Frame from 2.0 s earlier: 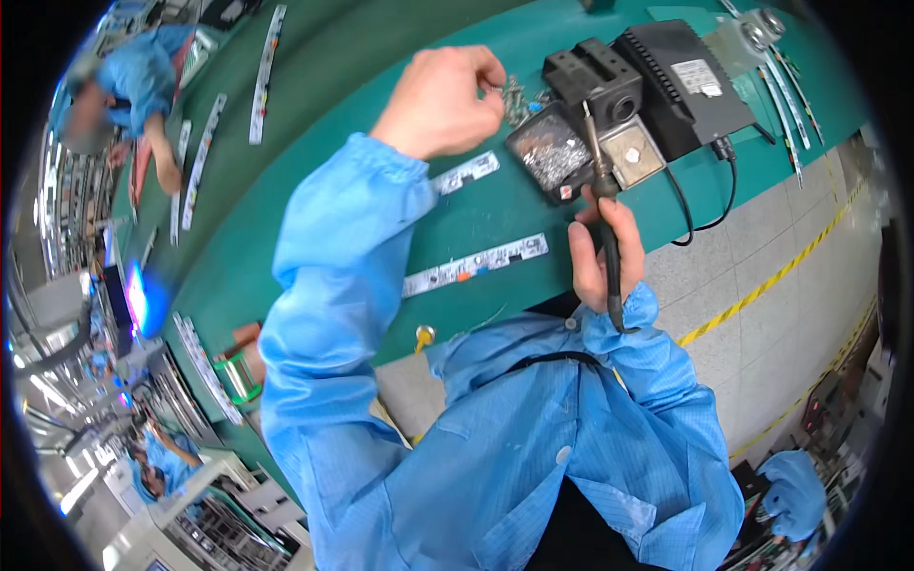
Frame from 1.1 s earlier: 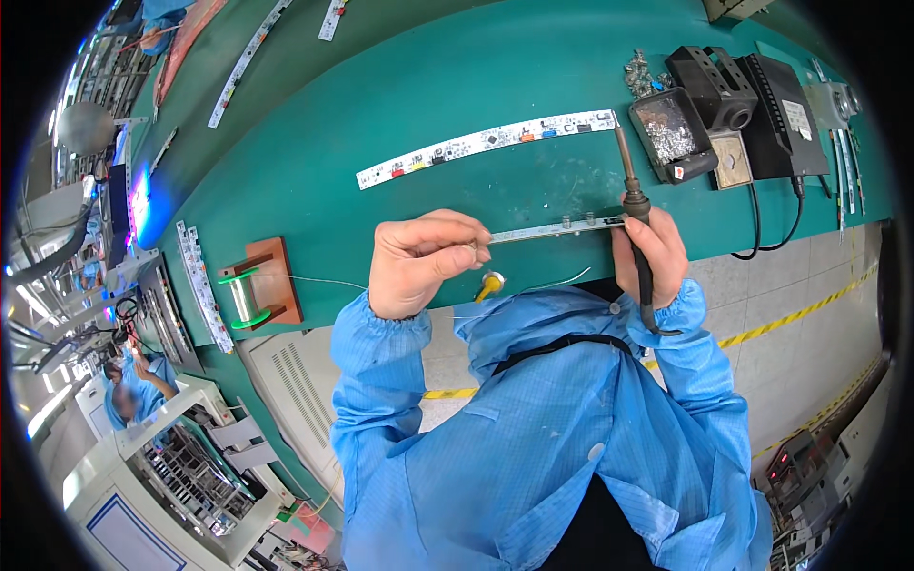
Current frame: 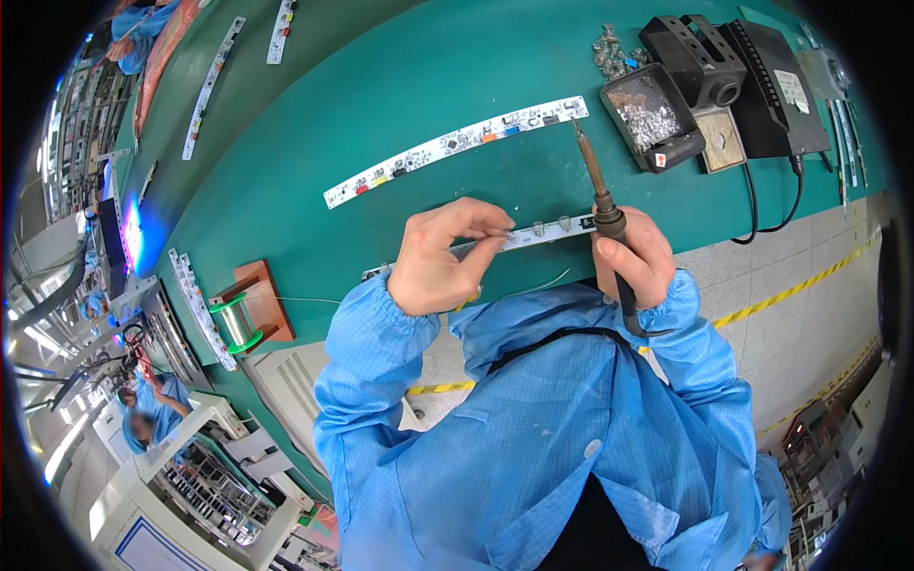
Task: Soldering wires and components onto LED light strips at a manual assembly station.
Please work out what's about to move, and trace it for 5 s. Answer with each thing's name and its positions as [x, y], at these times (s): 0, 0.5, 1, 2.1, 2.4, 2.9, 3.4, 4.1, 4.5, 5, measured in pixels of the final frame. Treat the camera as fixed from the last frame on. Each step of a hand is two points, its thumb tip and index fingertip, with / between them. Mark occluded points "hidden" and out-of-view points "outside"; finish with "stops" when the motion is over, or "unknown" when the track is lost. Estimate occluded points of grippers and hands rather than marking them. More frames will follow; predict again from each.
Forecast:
soldering iron: [610, 224] [611, 222] hidden [612, 219] [617, 214] [610, 186] [591, 263] [582, 302] [580, 299] [574, 301]
white LED strip board: [488, 244] [489, 242] [489, 241] [513, 238] [518, 236] [486, 228] stops
thin solder wire: [317, 300] [317, 300] [317, 300] [317, 300] [317, 300] [340, 318] [381, 342] [349, 323] stops
left hand: [497, 239]/[503, 224] [496, 241]/[501, 226] [499, 236]/[503, 223] [504, 246]/[506, 239] [510, 248]/[513, 240] [533, 282]/[530, 278] [559, 320]/[557, 317] [507, 257]/[496, 263] [510, 254]/[499, 261] [509, 249]/[500, 255]

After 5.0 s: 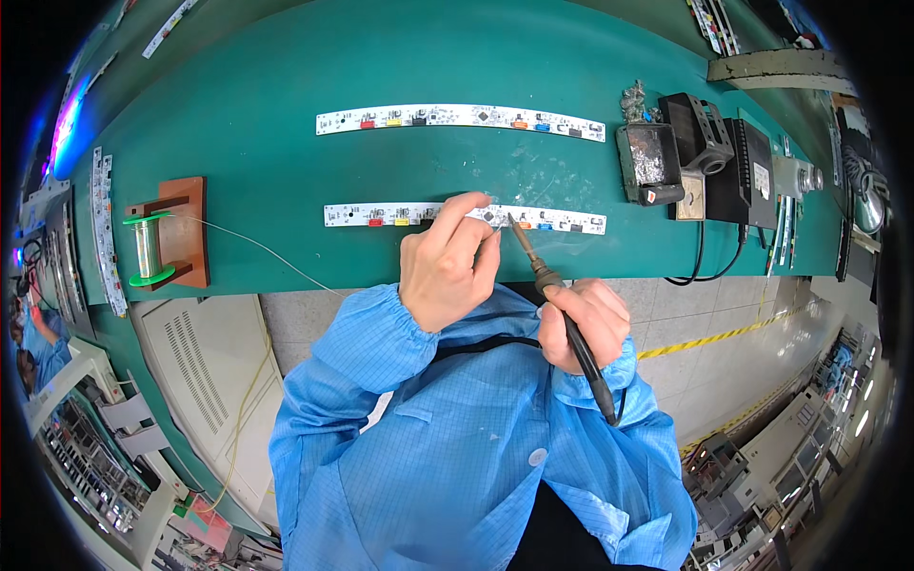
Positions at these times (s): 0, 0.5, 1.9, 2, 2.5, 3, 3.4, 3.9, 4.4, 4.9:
soldering iron: [557, 295] [605, 294] [658, 240] [651, 235] [654, 231] [656, 225] [629, 228] [652, 234] [646, 241] [632, 242]
white LED strip board: [467, 216] [467, 216] [510, 214] [508, 213] [485, 220] [473, 228] [490, 226] outside outside outside
white LED strip board: [461, 114] [461, 114] [461, 114] [461, 114] [461, 114] [461, 114] [461, 114] [461, 114] [477, 145] [479, 208]
thin solder wire: [300, 273] [301, 268] [334, 287] [334, 287] [334, 287] [334, 287] [334, 287] [334, 287] [334, 287] [310, 268]
left hand: [492, 236]/[484, 238] [493, 241]/[484, 242] [293, 211]/[293, 189] [290, 213]/[290, 189] [312, 246]/[304, 212] [306, 252]/[303, 229] [281, 250]/[283, 227] [266, 34]/[277, 32] [385, 164]/[396, 136] [475, 263]/[484, 241]
right hand: [549, 301]/[557, 288] [601, 302]/[607, 286] [612, 253]/[664, 242] [610, 256]/[657, 236] [620, 251]/[657, 232] [619, 245]/[656, 226] [599, 250]/[632, 223] [622, 251]/[656, 226] [611, 260]/[648, 234] [598, 262]/[632, 234]

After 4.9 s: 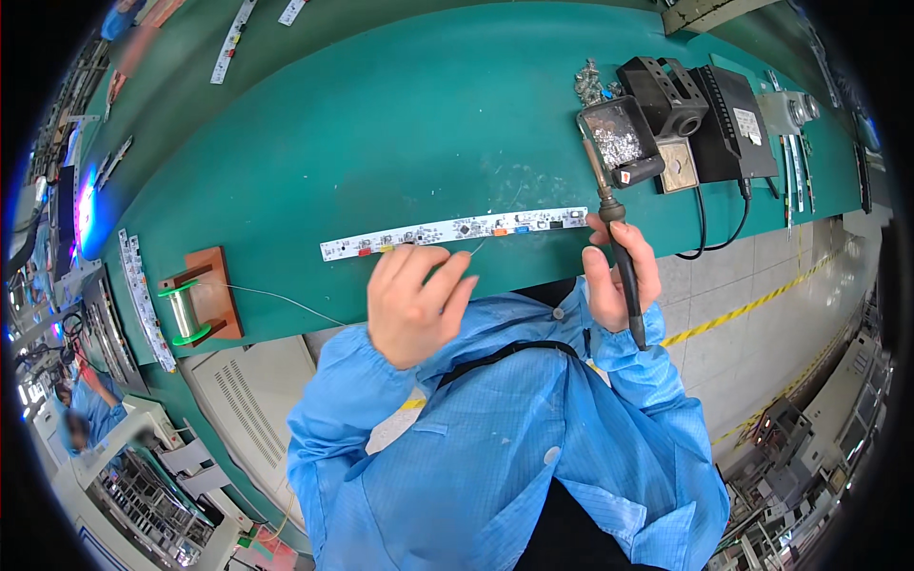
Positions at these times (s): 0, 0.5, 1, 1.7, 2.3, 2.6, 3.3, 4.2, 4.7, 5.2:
soldering iron: [615, 228] [643, 230] [640, 230] [607, 205] [643, 226] [634, 227] [649, 226] [633, 207] [648, 215] [639, 210]
white LED strip board: [454, 230] [454, 230] [454, 230] [462, 228] [462, 239] [456, 252] [469, 251] [458, 231] outside outside
thin solder wire: [314, 311] [363, 312] [378, 306] [360, 328] stops
left hand: [465, 281]/[465, 259] [478, 275]/[476, 267] [512, 273]/[518, 266] [334, 250]/[326, 237] [292, 275]/[287, 254] [291, 284]/[283, 267] [309, 295]/[298, 271] [283, 253]/[292, 248] [300, 64]/[296, 61] outside
right hand: [587, 256]/[611, 220] [631, 251]/[639, 220] [640, 261]/[638, 219] [588, 223]/[598, 194] [593, 252]/[644, 223] [593, 259]/[630, 223] [623, 252]/[653, 221] [621, 230]/[636, 197] [628, 239]/[653, 208] [608, 236]/[644, 215]

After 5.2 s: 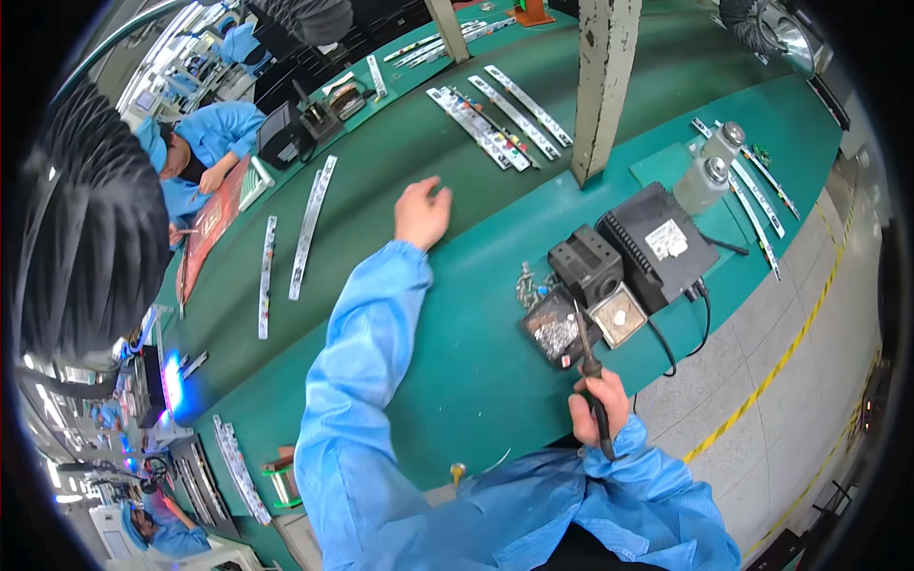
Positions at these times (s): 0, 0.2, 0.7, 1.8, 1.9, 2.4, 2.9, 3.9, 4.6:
soldering iron: [591, 371] [596, 374] [599, 376] [565, 368] [531, 381] [491, 394] [554, 379] [567, 408] [576, 388]
thin solder wire: [493, 464] [493, 464] [493, 464] [493, 464] [493, 464] [493, 464] [493, 464] [442, 492] [428, 497]
bunch of white LED strip boards: [497, 118] [497, 118] [496, 110] [425, 392] [425, 402] [402, 410] [424, 407] stops
white LED strip board: hidden hidden hidden hidden hidden [441, 431] [473, 436] stops
left hand: [448, 191]/[434, 182] [519, 121]/[459, 122] [499, 145]/[465, 121] [392, 431]/[390, 396] [403, 440]/[387, 400] [405, 457]/[397, 453] [463, 450]/[464, 437] [515, 462]/[507, 461] [513, 441]/[504, 447]
right hand: [575, 399]/[590, 378] [578, 406]/[594, 384] [579, 404]/[597, 382] [552, 385]/[555, 366] [525, 399]/[520, 379] [488, 415]/[479, 397] [543, 404]/[547, 372] [584, 416]/[572, 398] [577, 387]/[569, 382]

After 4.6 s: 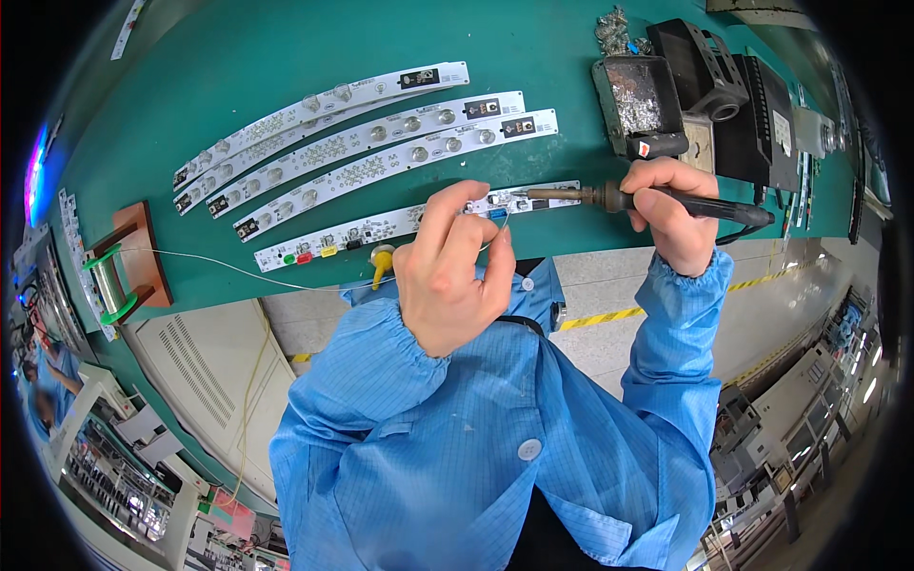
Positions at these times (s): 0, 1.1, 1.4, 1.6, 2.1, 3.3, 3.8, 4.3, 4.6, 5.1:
soldering iron: [636, 200] [537, 300] [532, 298] [533, 295] [596, 292] [422, 285] [495, 264] [606, 182] [639, 210] [639, 203]
thin solder wire: [307, 287] [270, 313] [269, 313] [269, 313] [232, 294] [320, 306] stops
left hand: [497, 236]/[486, 242] [438, 244]/[428, 250] [440, 241]/[431, 246] [441, 238]/[432, 243] [431, 259]/[422, 259] [284, 256]/[272, 250] [278, 260]/[272, 252] [284, 260]/[267, 253] [245, 263]/[241, 242] [265, 272]/[250, 253]
right hand: [642, 200]/[625, 187] [530, 320]/[541, 298] [524, 312]/[536, 287] [527, 310]/[537, 286] [600, 318]/[604, 279] [429, 309]/[414, 285] [493, 300]/[490, 257] [577, 200]/[607, 168] [599, 223]/[636, 212] [598, 233]/[643, 196]

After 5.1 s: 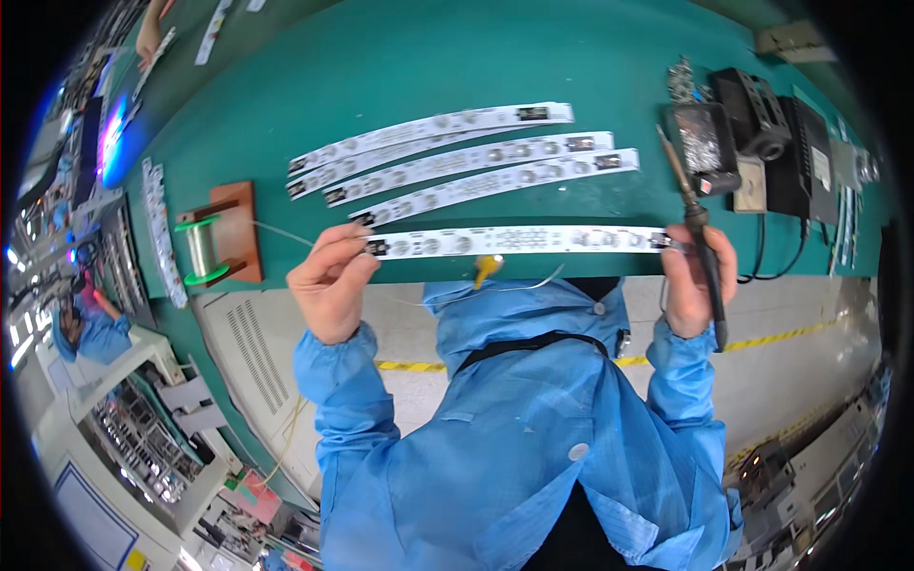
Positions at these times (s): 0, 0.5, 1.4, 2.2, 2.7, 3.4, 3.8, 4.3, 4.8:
soldering iron: [698, 231] [698, 215] [711, 226] [676, 218] [674, 222] [678, 223] [679, 219] [671, 219] [667, 244]
white LED strip board: [521, 240] [515, 239] hidden outside stops
white LED strip board: [428, 127] [428, 127] [426, 139] [520, 245] [528, 243] [525, 247] [523, 246] [506, 236] [554, 247]
small metal spring: hidden hidden hidden hidden hidden hidden [685, 67] [645, 92] [592, 250]
left hand: [369, 262]/[359, 243] [360, 267]/[355, 251] [370, 167]/[374, 130] [591, 147]/[604, 132] [686, 80]/[683, 69] [679, 67]/[680, 68] [678, 61]/[681, 60] [620, 82]/[640, 83] [575, 248]/[594, 242]
right hand: [664, 258]/[702, 225] [670, 242]/[700, 209] [699, 260]/[715, 219] [624, 235]/[679, 216] [617, 239]/[687, 223] [614, 238]/[691, 222] [616, 234]/[692, 220] [618, 243]/[672, 220] [622, 265]/[670, 247]

